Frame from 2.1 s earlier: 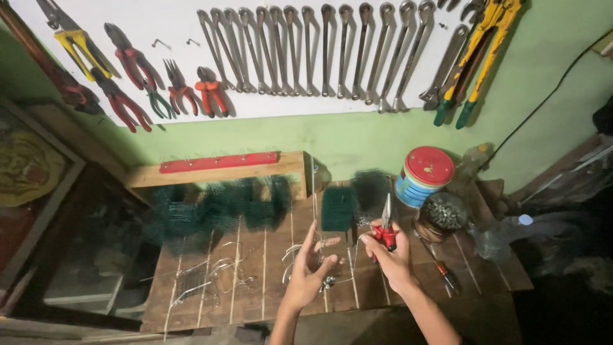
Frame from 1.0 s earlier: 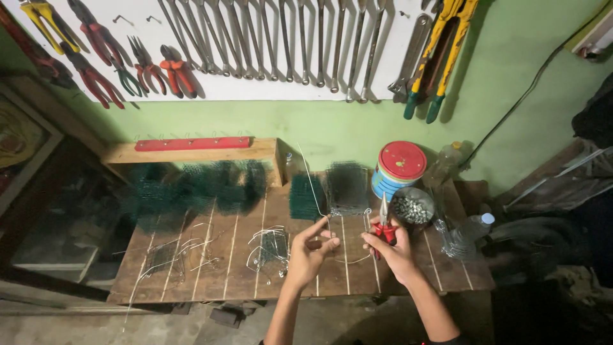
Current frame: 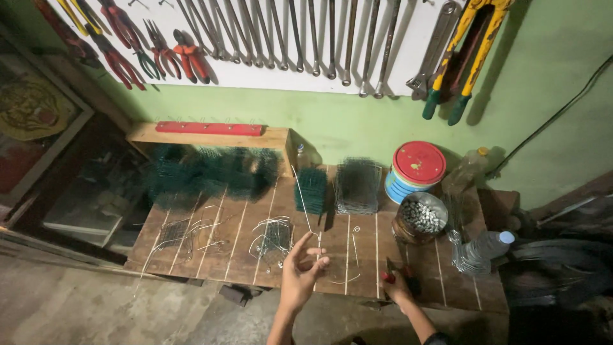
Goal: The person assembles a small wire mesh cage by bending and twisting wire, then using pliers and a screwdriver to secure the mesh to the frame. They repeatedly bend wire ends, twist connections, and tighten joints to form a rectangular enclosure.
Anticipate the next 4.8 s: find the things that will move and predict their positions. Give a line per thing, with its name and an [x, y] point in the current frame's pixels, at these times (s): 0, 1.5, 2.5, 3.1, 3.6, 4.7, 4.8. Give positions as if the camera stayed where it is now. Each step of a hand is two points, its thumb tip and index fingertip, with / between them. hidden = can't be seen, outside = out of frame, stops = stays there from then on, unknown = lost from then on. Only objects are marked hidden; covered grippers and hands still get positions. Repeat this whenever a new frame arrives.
red-handled needle-nose pliers: [390, 275] [360, 291] stops
screwdriver with orange and black handle: [407, 271] [399, 287] [288, 242] [232, 228] [214, 227] [207, 233] [209, 232]
bent wire frame with mesh panel: [331, 249] [322, 253] [285, 247] [254, 238] [239, 238] stops
left hand: [326, 260]/[311, 231] [311, 264]/[301, 237] [269, 246]/[266, 216] [242, 235]/[240, 209] [229, 239]/[226, 206] [225, 247]/[224, 214] [225, 247]/[227, 216]
right hand: [378, 280]/[384, 276] [400, 296]/[400, 280] [329, 253]/[328, 232] [292, 243]/[291, 221] [277, 242]/[280, 224] stops

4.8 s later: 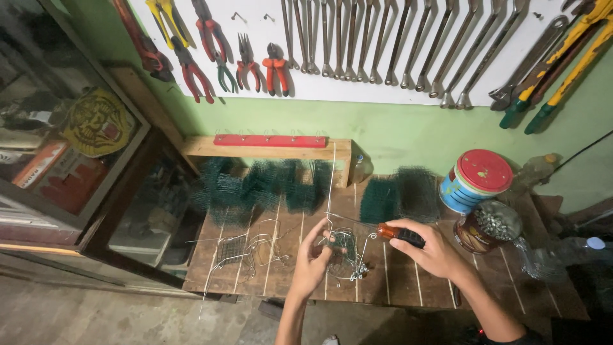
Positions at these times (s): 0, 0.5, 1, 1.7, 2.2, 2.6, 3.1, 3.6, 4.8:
screwdriver with orange and black handle: [384, 230] [384, 234] [385, 234] [383, 235] [385, 238] [387, 249] stops
left hand: [329, 249]/[327, 218] [330, 249]/[327, 220] [333, 230]/[333, 218] [328, 224]/[330, 221] [328, 226]/[331, 225] [330, 229]/[332, 227] [339, 236]/[337, 225] [333, 234]/[329, 221] [334, 233]/[330, 215]
right hand: [393, 243]/[388, 226] [394, 245]/[390, 227] [394, 247]/[389, 229] [393, 245]/[389, 228] [397, 249]/[389, 237] [408, 247]/[390, 248] [400, 257]/[380, 255] [398, 255]/[376, 242] [398, 257]/[376, 241]

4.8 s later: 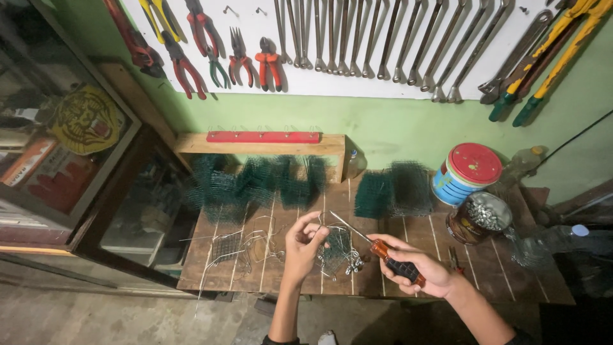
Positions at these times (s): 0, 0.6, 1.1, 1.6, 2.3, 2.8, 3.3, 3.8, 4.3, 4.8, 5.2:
screwdriver with orange and black handle: [377, 247] [377, 249] [374, 250] [371, 251] [374, 250] [374, 250] [372, 252] [366, 256] [393, 246] [391, 197] [390, 193]
bent wire frame with mesh panel: [330, 248] [330, 249] [329, 250] [329, 250] [329, 249] [329, 249] [329, 249] [324, 252] [322, 249] [335, 254] [340, 261]
left hand: [327, 230]/[322, 213] [327, 230]/[324, 213] [326, 230]/[322, 214] [325, 230]/[321, 214] [326, 228]/[322, 211] [327, 229]/[322, 211] [328, 231]/[323, 213] [330, 234]/[324, 218] [327, 221]/[326, 208] [343, 224]/[350, 223] [353, 228]/[354, 231]
right hand: [391, 252]/[369, 237] [389, 255]/[368, 238] [385, 256]/[367, 240] [382, 259]/[365, 241] [387, 258]/[369, 240] [386, 257]/[368, 241] [381, 262]/[366, 242] [372, 278]/[363, 241] [397, 265]/[399, 227] [365, 219]/[377, 211] [364, 215]/[377, 207]

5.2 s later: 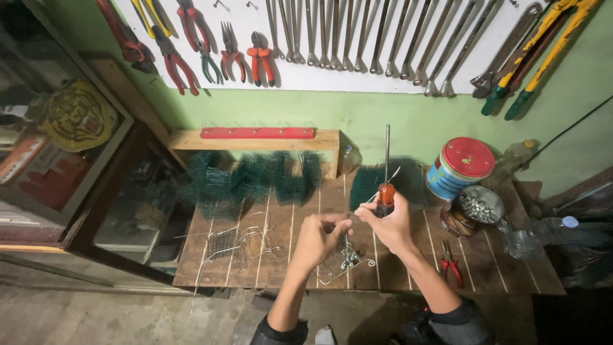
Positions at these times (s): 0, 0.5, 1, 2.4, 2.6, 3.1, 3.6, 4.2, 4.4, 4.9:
screwdriver with orange and black handle: [386, 188] [366, 196] [381, 186] [384, 180] [380, 183] [389, 228] [393, 228] [386, 219] [385, 218] [396, 223]
bent wire frame with mesh panel: [337, 255] [348, 249] [330, 252] [333, 237] [319, 238] [317, 228] [317, 230] [319, 238] [320, 239] [322, 243]
left hand: [350, 222]/[351, 225] [354, 225]/[354, 226] [342, 223]/[350, 224] [345, 229]/[344, 203] [350, 215]/[349, 206] [338, 205]/[339, 198] [339, 205]/[339, 195] [345, 209]/[342, 202] stops
right hand: [360, 210]/[373, 202] [359, 211]/[368, 198] [362, 212]/[370, 204] [360, 207]/[371, 196] [356, 205]/[368, 194] [386, 238]/[385, 217] [392, 240]/[388, 217] [397, 235]/[391, 217] stops

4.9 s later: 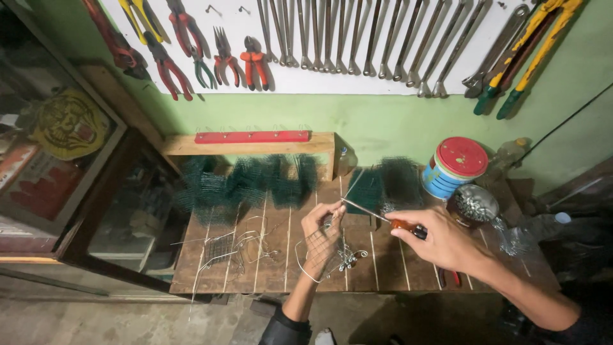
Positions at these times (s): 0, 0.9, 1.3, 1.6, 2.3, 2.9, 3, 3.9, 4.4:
screwdriver with orange and black handle: [395, 223] [391, 197] [375, 193] [378, 194] [382, 210] [383, 213] [384, 208] [393, 208] [390, 208]
left hand: [343, 207]/[343, 202] [343, 208]/[344, 199] [348, 211]/[346, 203] [346, 211]/[346, 205] [348, 211]/[349, 205] [350, 210]/[350, 204] [351, 209]/[351, 204] [355, 210]/[361, 209] [357, 215]/[358, 206]
right hand: [395, 233]/[389, 213] [376, 208]/[381, 195] [359, 201]/[371, 190] [357, 206]/[368, 196] [357, 212]/[371, 206] [358, 217]/[373, 208] [360, 215]/[375, 204] [368, 219]/[383, 206] [366, 216]/[379, 207]

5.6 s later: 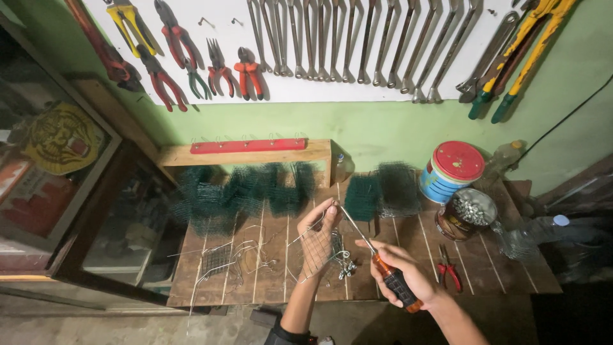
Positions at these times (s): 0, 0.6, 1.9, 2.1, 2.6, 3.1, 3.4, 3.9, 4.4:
screwdriver with orange and black handle: [379, 261] [383, 259] [372, 238] [373, 233] [404, 219] [397, 206] [382, 206] [389, 192] [395, 188]
bent wire frame with mesh panel: [316, 249] [316, 248] [316, 248] [315, 249] [308, 249] [312, 255] [316, 252] [310, 245] [314, 236]
left hand: [333, 209]/[335, 200] [338, 212]/[339, 202] [330, 227]/[343, 197] [335, 216]/[340, 202] [332, 211]/[332, 203] [349, 222]/[351, 216] [352, 224]/[355, 219] [353, 224]/[357, 220] [353, 219]/[360, 214]
right hand: [383, 250]/[359, 243] [382, 253]/[364, 241] [384, 264]/[380, 235] [409, 262]/[382, 221] [377, 228]/[391, 233] [367, 217]/[382, 212] [365, 217]/[377, 213] [368, 221]/[381, 212] [370, 215]/[383, 202]

